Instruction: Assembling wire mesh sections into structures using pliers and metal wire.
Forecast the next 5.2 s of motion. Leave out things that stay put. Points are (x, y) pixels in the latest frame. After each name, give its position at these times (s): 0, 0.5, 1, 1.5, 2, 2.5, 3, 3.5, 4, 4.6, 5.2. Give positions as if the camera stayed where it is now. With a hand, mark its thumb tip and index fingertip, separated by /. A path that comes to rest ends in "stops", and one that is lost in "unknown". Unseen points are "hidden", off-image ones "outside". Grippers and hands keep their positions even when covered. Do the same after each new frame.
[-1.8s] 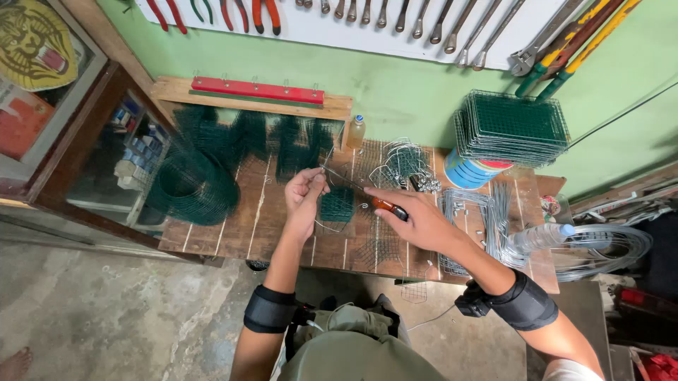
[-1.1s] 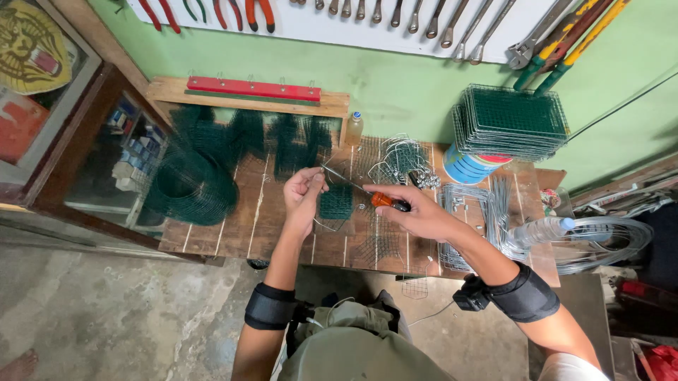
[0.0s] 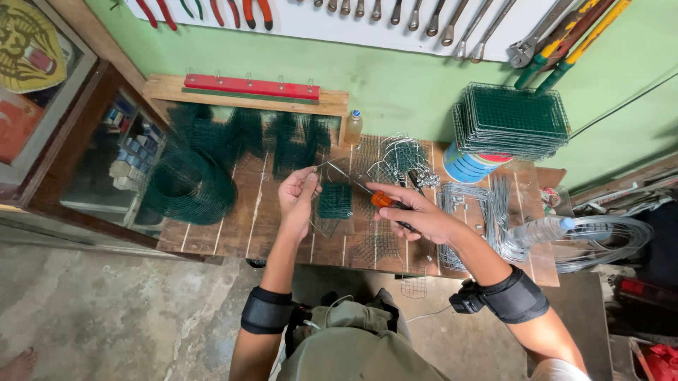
orange and black handled screwdriver: (373, 195) (371, 195) (371, 198) (371, 203) (399, 185) (375, 141) (412, 125) (395, 138) (400, 178) (392, 178) (386, 179)
wire-framed mesh door panel: (322, 207) (322, 208) (321, 211) (322, 214) (318, 203) (328, 202) (338, 181) (322, 169) (302, 170) (303, 179) (298, 182)
left hand: (315, 176)/(318, 169) (316, 177)/(319, 170) (321, 179)/(324, 174) (325, 179)/(327, 177) (320, 169)/(322, 166) (351, 179)/(356, 181) (310, 158)/(332, 153) (366, 173)/(360, 159) (346, 152)/(345, 144) (346, 154)/(346, 145) (341, 157)/(340, 150)
right hand: (381, 213)/(369, 184) (382, 213)/(368, 186) (381, 216)/(367, 189) (395, 232)/(380, 218) (420, 204)/(399, 159) (363, 176)/(371, 162) (380, 150)/(395, 141) (369, 159)/(379, 154) (407, 196)/(396, 170) (402, 197)/(389, 172) (394, 199)/(386, 172)

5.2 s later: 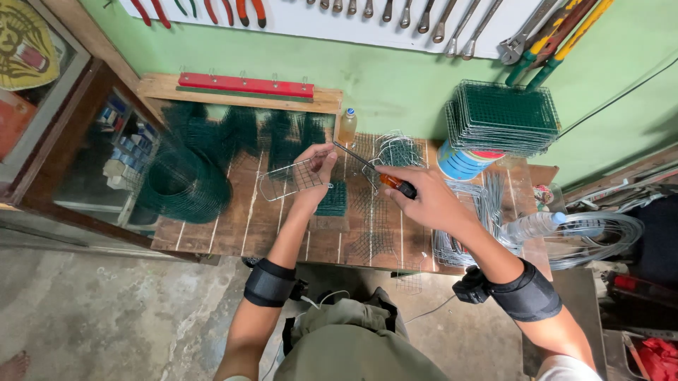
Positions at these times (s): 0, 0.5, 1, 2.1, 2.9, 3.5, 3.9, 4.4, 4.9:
orange and black handled screwdriver: (378, 174) (376, 175) (371, 179) (358, 188) stops
wire-framed mesh door panel: (292, 179) (297, 183) (298, 191) (292, 195) (288, 191) (290, 194) stops
left hand: (335, 153)/(334, 146) (336, 155)/(335, 149) (335, 159)/(335, 152) (327, 151)/(324, 145) (321, 147)/(318, 141) stops
right hand: (387, 193)/(378, 166) (386, 189)/(374, 165) (383, 192)/(371, 171) (373, 191)/(357, 174) (382, 194)/(362, 175) (380, 190)/(361, 174) (381, 192)/(362, 174) (380, 195)/(362, 176) (378, 198)/(361, 178)

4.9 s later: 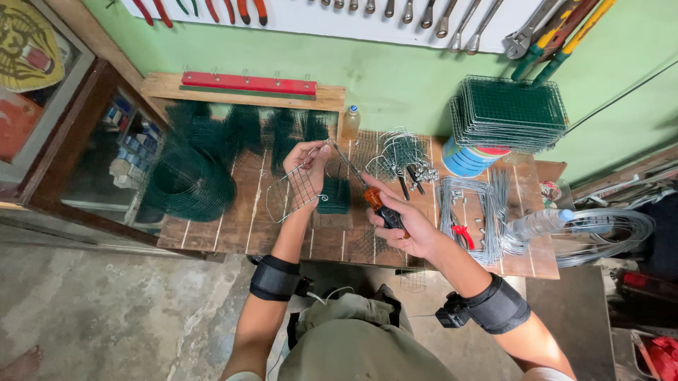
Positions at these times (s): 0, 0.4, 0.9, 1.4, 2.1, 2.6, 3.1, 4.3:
orange and black handled screwdriver: (367, 187) (367, 188) (368, 189) (376, 188) (377, 185) (397, 149) (388, 147) (399, 164)
wire-framed mesh door panel: (293, 194) (294, 194) (294, 194) (293, 184) (289, 174) (304, 181) (313, 198) (320, 191)
left hand: (325, 147)/(323, 143) (328, 150)/(326, 145) (330, 152)/(328, 144) (336, 159)/(336, 153) (330, 158)/(329, 149) (355, 179)/(352, 170) (358, 183)/(353, 178) (356, 184)/(357, 173)
right hand: (382, 194)/(365, 174) (383, 193)/(365, 175) (378, 199)/(365, 178) (386, 208)/(366, 176) (406, 216)/(387, 166) (371, 182)/(385, 178) (364, 177)/(374, 170) (386, 169)/(386, 172)

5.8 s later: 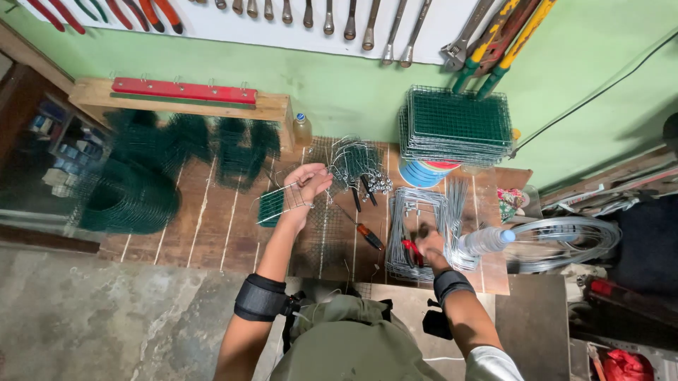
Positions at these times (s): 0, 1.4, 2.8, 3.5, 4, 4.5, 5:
wire-framed mesh door panel: (286, 200) (300, 212) (306, 207) (330, 221) (337, 232) stops
small metal spring: hidden hidden (432, 188) (435, 138) (419, 158) (415, 165) (413, 168)
left hand: (324, 173)/(324, 167) (343, 182)/(345, 176) (351, 176)/(353, 171) (397, 194)/(398, 187) (406, 203)/(407, 194) (403, 204)/(404, 197) (401, 207)/(403, 200)
right hand: (417, 236)/(423, 225) (414, 230)/(415, 215) (423, 184)/(419, 178) (444, 143)/(436, 121) (428, 161)/(420, 133) (424, 170)/(419, 138) (422, 171)/(417, 139)

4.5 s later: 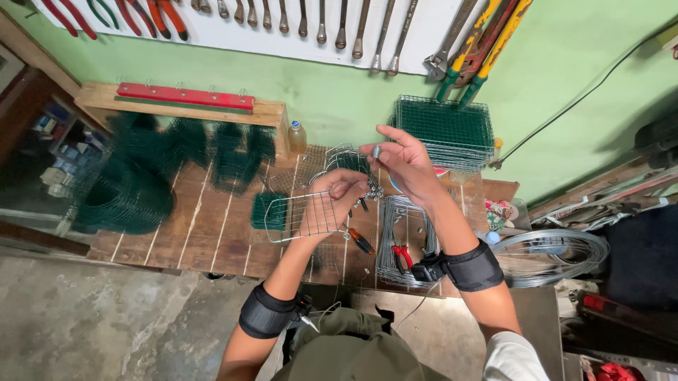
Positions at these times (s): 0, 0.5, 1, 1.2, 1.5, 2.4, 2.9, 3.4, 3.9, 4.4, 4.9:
orange and black handled screwdriver: (350, 230) (350, 230) (350, 230) (350, 230) (350, 230) (350, 230) (353, 241) (358, 228) (304, 184) (286, 177) (283, 177)
wire-framed mesh door panel: (303, 216) (303, 218) (305, 220) (305, 220) (310, 230) (281, 222) (225, 222) (188, 225) (177, 221) (195, 222) (233, 228)
small metal spring: (376, 151) (375, 154) (368, 160) (364, 165) (352, 175) (283, 177) (227, 175) (213, 172) (223, 173) hidden hidden
left hand: (365, 187)/(366, 181) (363, 189)/(365, 184) (360, 188)/(361, 182) (357, 183)/(355, 176) (342, 187)/(341, 166) (279, 171)/(281, 168) (222, 168)/(226, 165) (204, 162)/(231, 151) (215, 172)/(244, 160) (235, 172)/(260, 171) (236, 168)/(246, 161)
right hand: (384, 155)/(378, 127) (382, 157)/(377, 129) (375, 163)/(372, 132) (371, 162)/(362, 141) (359, 166)/(354, 159) (328, 157)/(316, 168) (356, 253)/(361, 238) (357, 240)/(364, 233) (324, 192)/(316, 193) (300, 183)/(299, 183) (297, 186)/(296, 182)

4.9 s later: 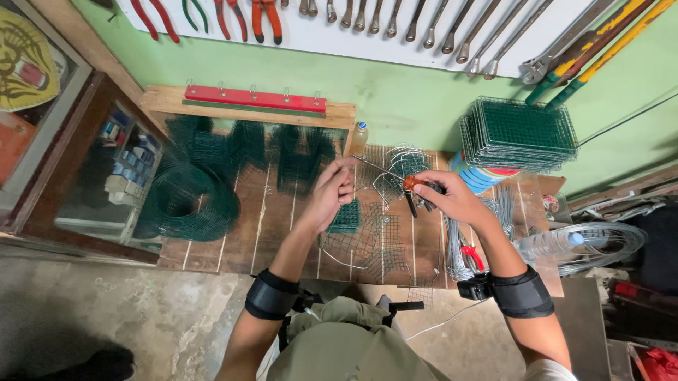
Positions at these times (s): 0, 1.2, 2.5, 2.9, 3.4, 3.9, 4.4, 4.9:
orange and black handled screwdriver: (404, 181) (391, 194) (388, 193) (390, 198) (394, 191) (387, 185) (389, 197) (385, 186)
wire-framed mesh door panel: (345, 231) (348, 239) (347, 237) (350, 237) (351, 231) (353, 225) (350, 227) (357, 220)
left hand: (346, 170)/(356, 162) (342, 174)/(345, 170) (338, 170)/(336, 175) (340, 171)/(341, 173) (342, 169)/(342, 172) (340, 166)/(339, 165) (340, 168)/(340, 170) (337, 165)/(342, 163)
right hand: (416, 190)/(409, 185) (407, 192)/(397, 207) (396, 198)/(382, 180) (402, 202)/(382, 182) (401, 201)/(385, 182) (398, 200)/(380, 179) (397, 200)/(380, 177) (391, 198)/(378, 178)

